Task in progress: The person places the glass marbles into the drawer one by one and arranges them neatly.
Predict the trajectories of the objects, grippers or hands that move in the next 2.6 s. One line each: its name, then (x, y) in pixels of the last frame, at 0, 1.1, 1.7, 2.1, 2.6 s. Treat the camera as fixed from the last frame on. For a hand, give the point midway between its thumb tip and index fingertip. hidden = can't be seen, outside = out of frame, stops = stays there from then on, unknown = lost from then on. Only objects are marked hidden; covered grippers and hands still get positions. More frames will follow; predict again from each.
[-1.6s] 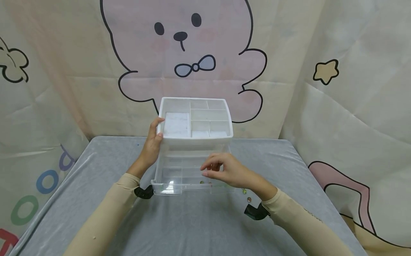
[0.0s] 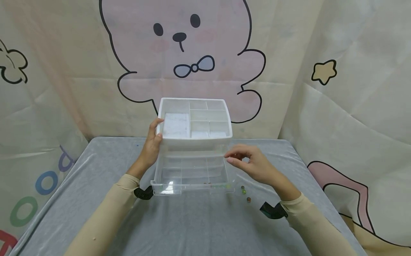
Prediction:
right hand: (230, 161) (246, 159) (245, 164) (244, 168) (244, 177)

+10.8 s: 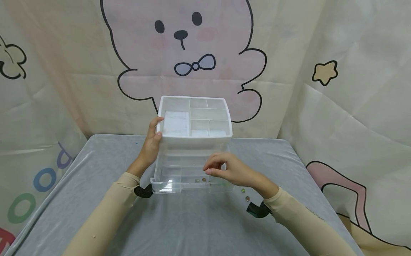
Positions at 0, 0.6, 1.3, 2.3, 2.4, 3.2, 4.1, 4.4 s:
right hand: (208, 174) (219, 164) (232, 164) (246, 164) (247, 165) (248, 175) (247, 188) (248, 190)

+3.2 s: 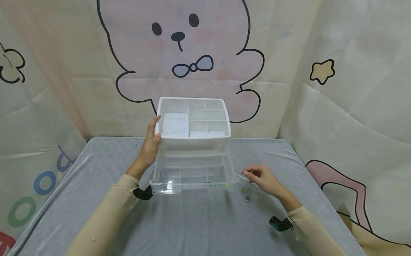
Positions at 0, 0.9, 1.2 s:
right hand: (247, 176) (247, 188) (247, 190)

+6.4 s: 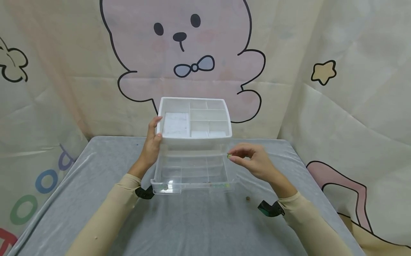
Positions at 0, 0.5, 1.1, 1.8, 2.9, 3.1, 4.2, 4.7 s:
green glass marble: (229, 156) (217, 161) (208, 165) (198, 173) (195, 176) (195, 177) hidden hidden
right hand: (233, 159) (221, 163) (211, 167) (200, 175) (197, 179) (197, 180) (205, 166) (214, 160)

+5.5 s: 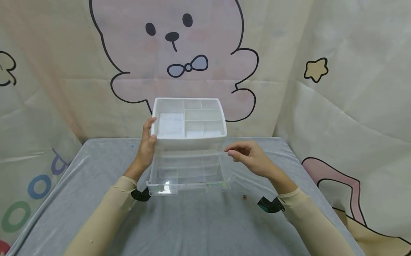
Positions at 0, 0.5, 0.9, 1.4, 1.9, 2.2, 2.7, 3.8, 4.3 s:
right hand: (231, 154) (239, 159) (242, 164) (245, 174) (248, 181) (249, 183) (247, 191) (246, 197) (247, 199)

